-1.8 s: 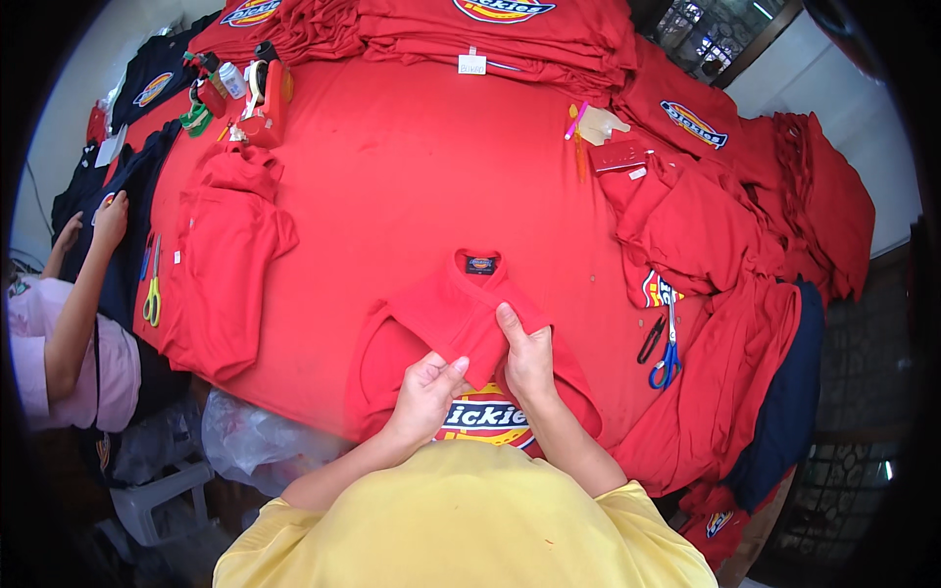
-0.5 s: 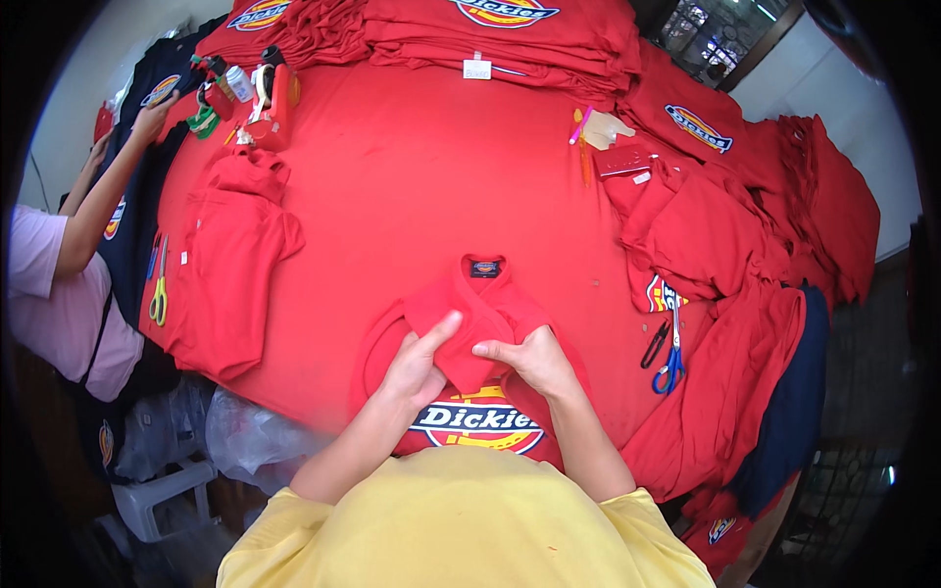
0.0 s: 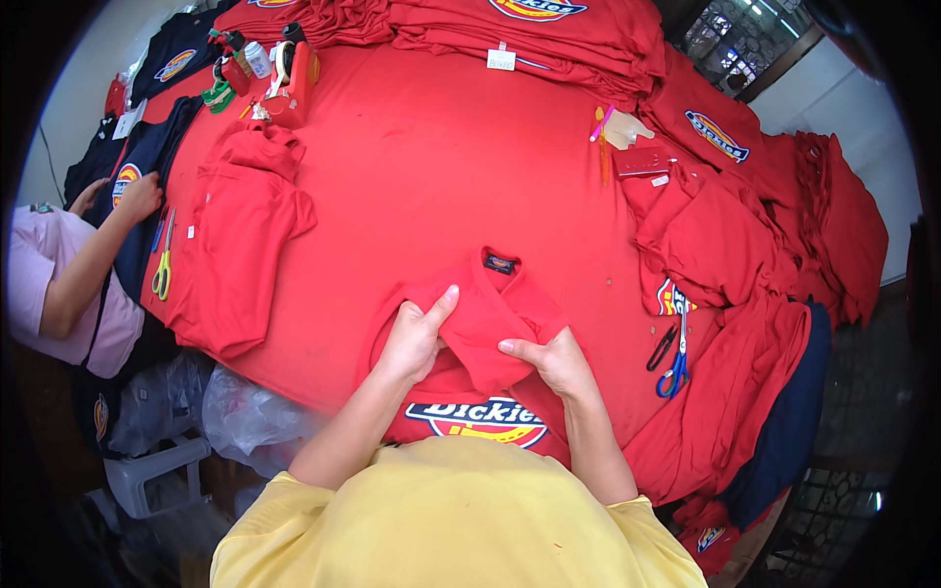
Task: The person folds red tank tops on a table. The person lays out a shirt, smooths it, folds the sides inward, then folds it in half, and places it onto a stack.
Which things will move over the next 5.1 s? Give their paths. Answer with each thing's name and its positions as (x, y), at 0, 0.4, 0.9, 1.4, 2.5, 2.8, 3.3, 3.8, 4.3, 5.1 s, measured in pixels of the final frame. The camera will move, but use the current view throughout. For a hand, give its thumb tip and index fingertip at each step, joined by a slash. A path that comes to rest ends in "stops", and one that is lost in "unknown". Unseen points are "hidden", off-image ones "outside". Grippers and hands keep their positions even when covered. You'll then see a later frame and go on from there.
red Dickies tank top: (473, 375) (487, 364) (481, 364) (476, 369) (485, 361) (498, 352) (499, 349) (497, 357) (489, 363) (488, 355)
left hand: (456, 292)/(468, 287) (458, 255)/(473, 256) (449, 240)/(465, 240) (425, 250)/(451, 247) (361, 238)/(398, 225) (372, 192)/(387, 187) (395, 199)/(416, 205) (450, 256)/(465, 253) (490, 431)/(514, 355) (381, 210)/(391, 216)
right hand: (501, 344)/(506, 303) (528, 277)/(524, 262) (506, 267)/(507, 251) (512, 272)/(505, 273) (597, 273)/(565, 251) (668, 234)/(636, 229) (642, 245)/(615, 238) (585, 286)/(566, 293) (514, 417)/(480, 354) (653, 249)/(603, 257)

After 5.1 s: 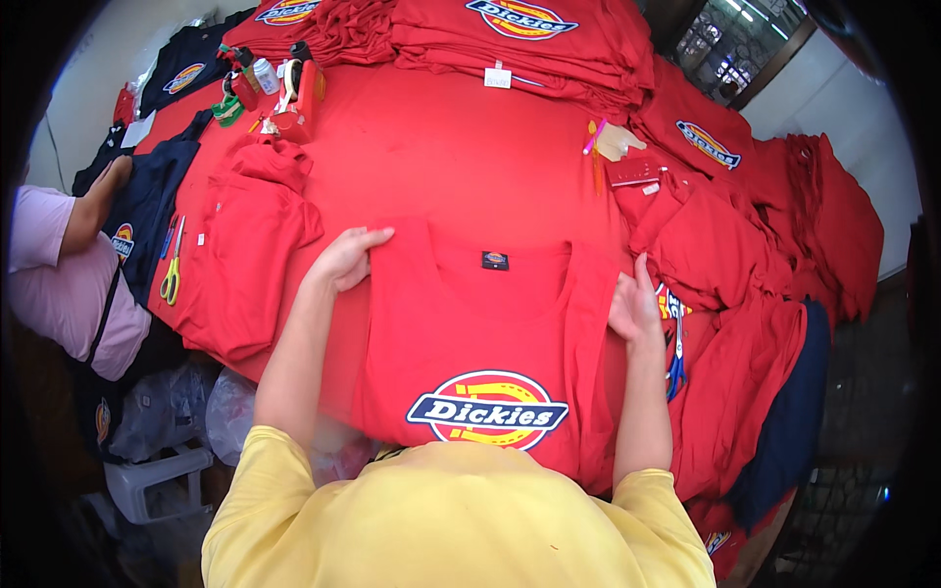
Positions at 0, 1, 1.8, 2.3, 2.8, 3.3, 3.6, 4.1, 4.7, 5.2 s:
yellow-orange toothbrush: (595, 162) (595, 162) (595, 162) (608, 149) (470, 264) (485, 283) (648, 189) (642, 184) (493, 251) (492, 244)
red squeeze bottle: (634, 173) (634, 173) (634, 173) (634, 173) (634, 173) (634, 173) (634, 173) (614, 175) (489, 279) (493, 278)
left hand: (389, 221)/(398, 227) (454, 310)/(443, 233) (451, 292)/(439, 243) stops
right hand: (648, 257)/(600, 266) (474, 266)/(459, 253) (585, 203)/(575, 195) (604, 152)/(609, 152) (506, 292)/(470, 265) (515, 290)/(490, 271) (628, 195)/(642, 198) (629, 184)/(637, 188) (500, 270)/(499, 274) (497, 265)/(501, 268)

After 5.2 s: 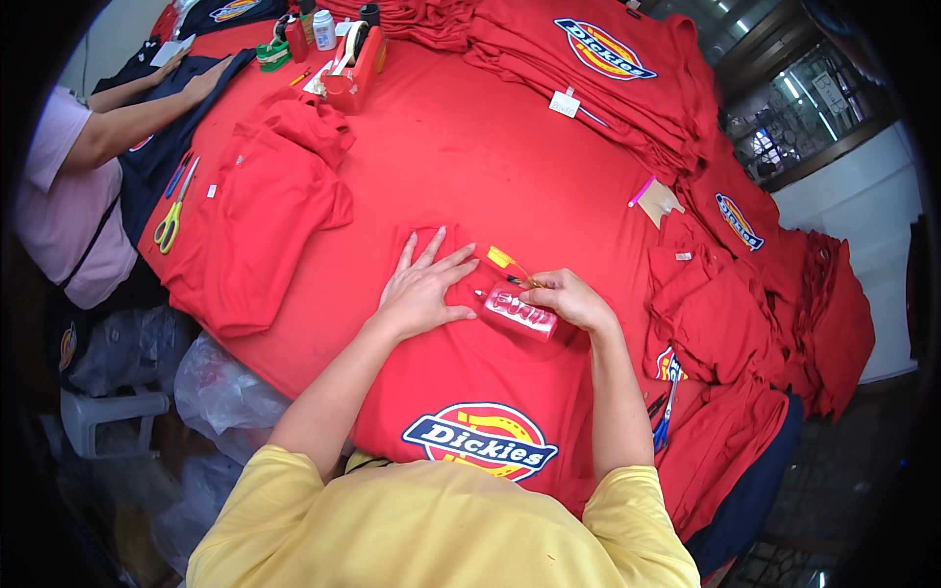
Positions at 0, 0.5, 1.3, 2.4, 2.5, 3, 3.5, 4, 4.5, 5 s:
yellow-orange toothbrush: (523, 275) (674, 236) (501, 322) (499, 279) (501, 312) (493, 290) (490, 270) (490, 270) (496, 291) (521, 294)
red squeeze bottle: (520, 313) (658, 224) (658, 217) stops
right hand: (521, 296)/(522, 299) (644, 231)/(659, 235) (527, 335)/(503, 305) (530, 294)/(498, 279) (531, 305)/(503, 297) (509, 289)/(509, 285) (510, 279)/(511, 278) (507, 282)/(507, 280) (510, 292)/(512, 290) (532, 311)/(530, 300)

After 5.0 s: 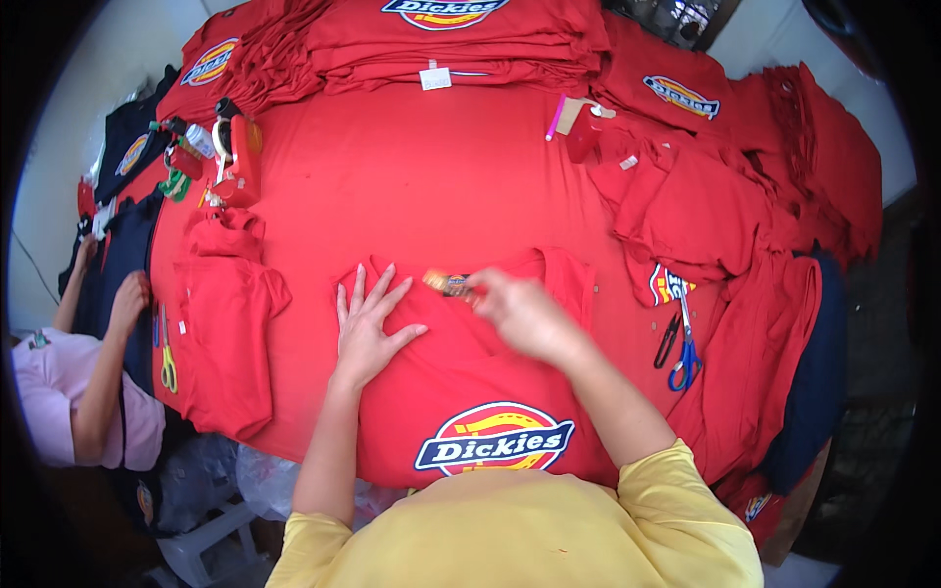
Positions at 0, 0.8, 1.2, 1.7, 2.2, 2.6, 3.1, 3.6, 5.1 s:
red Dickies tank top: (482, 379) (485, 374) (486, 371) (489, 373) (488, 374) (483, 386) (485, 397) (479, 405) (475, 405)
yellow-orange toothbrush: (462, 290) (596, 209) (603, 222) stops
left hand: (423, 338)/(401, 282) (384, 305)/(364, 268) (363, 252)/(350, 254) (394, 250)/(379, 248) (392, 239)/(370, 239) (364, 407)/(353, 414) (440, 459)/(437, 445) (384, 450)/(387, 431) (469, 466)/(454, 457)
right hand: (483, 298)/(479, 288) (585, 233)/(588, 223) (575, 222)/(586, 224) (562, 235)/(571, 236) (560, 227)/(573, 224) (602, 396)/(621, 397) (564, 417)/(578, 396) (506, 455)/(485, 437) (532, 456)/(536, 453)

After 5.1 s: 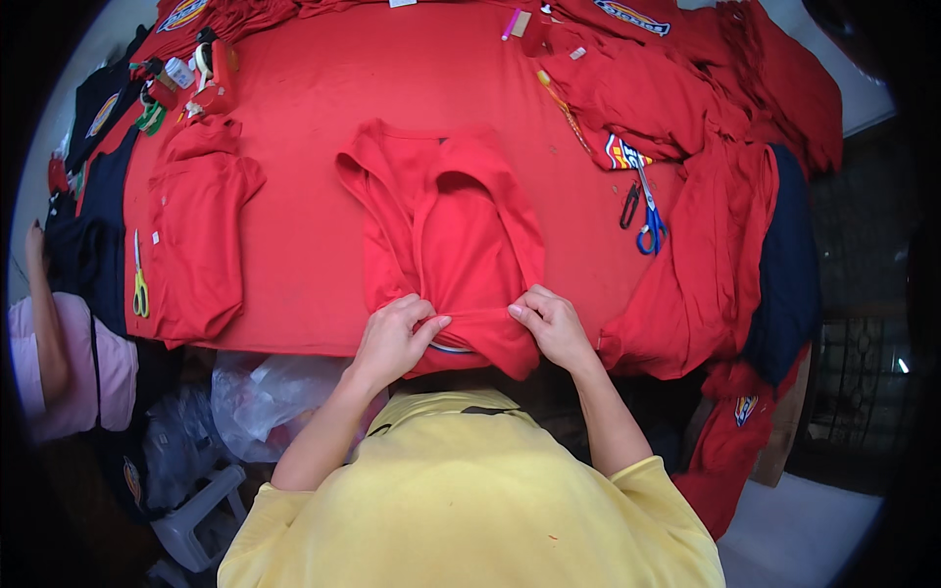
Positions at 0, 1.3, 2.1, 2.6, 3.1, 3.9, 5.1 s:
red Dickies tank top: (448, 257) (390, 198) (393, 199) (348, 213) (365, 226) (346, 211) (382, 210)
left hand: (446, 324)/(430, 319) (299, 374)/(296, 349) (316, 385)/(313, 361) (337, 391)/(321, 381) (335, 374)/(330, 375) (336, 386)/(334, 396) (312, 267)/(307, 268)
right hand: (510, 313)/(514, 313) (548, 299)/(559, 286) (607, 284)/(609, 269) (401, 208)/(389, 203) (258, 124)/(260, 121) (253, 91)/(267, 86) (306, 157)/(282, 149)

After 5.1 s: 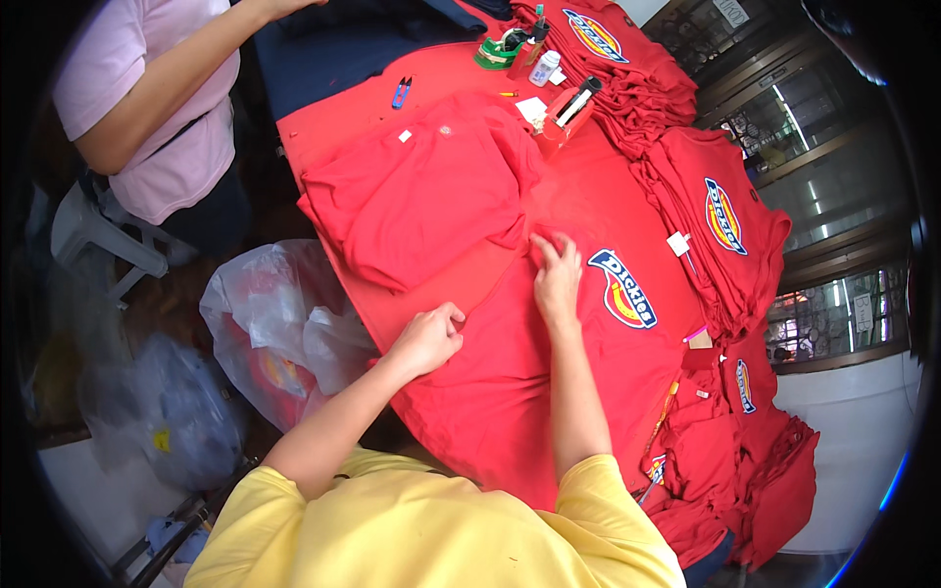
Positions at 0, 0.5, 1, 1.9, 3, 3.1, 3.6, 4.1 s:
red Dickies tank top: (537, 360) (544, 350) (519, 348) (542, 370) (527, 373) (519, 377) (524, 368) (541, 369)
left hand: (462, 331)/(455, 323) (488, 278)/(475, 269) (462, 269)/(455, 252) (404, 396)/(388, 384) (502, 289)/(483, 282) (499, 291)/(480, 282) (465, 313)/(456, 306) (410, 359)/(400, 351)
right hand: (539, 264)/(536, 236) (561, 220)/(572, 213) (587, 267)/(602, 257) (556, 249)/(562, 244) (546, 259)/(557, 248) (527, 265)/(549, 245) (523, 253)/(553, 233) (468, 301)/(505, 263)

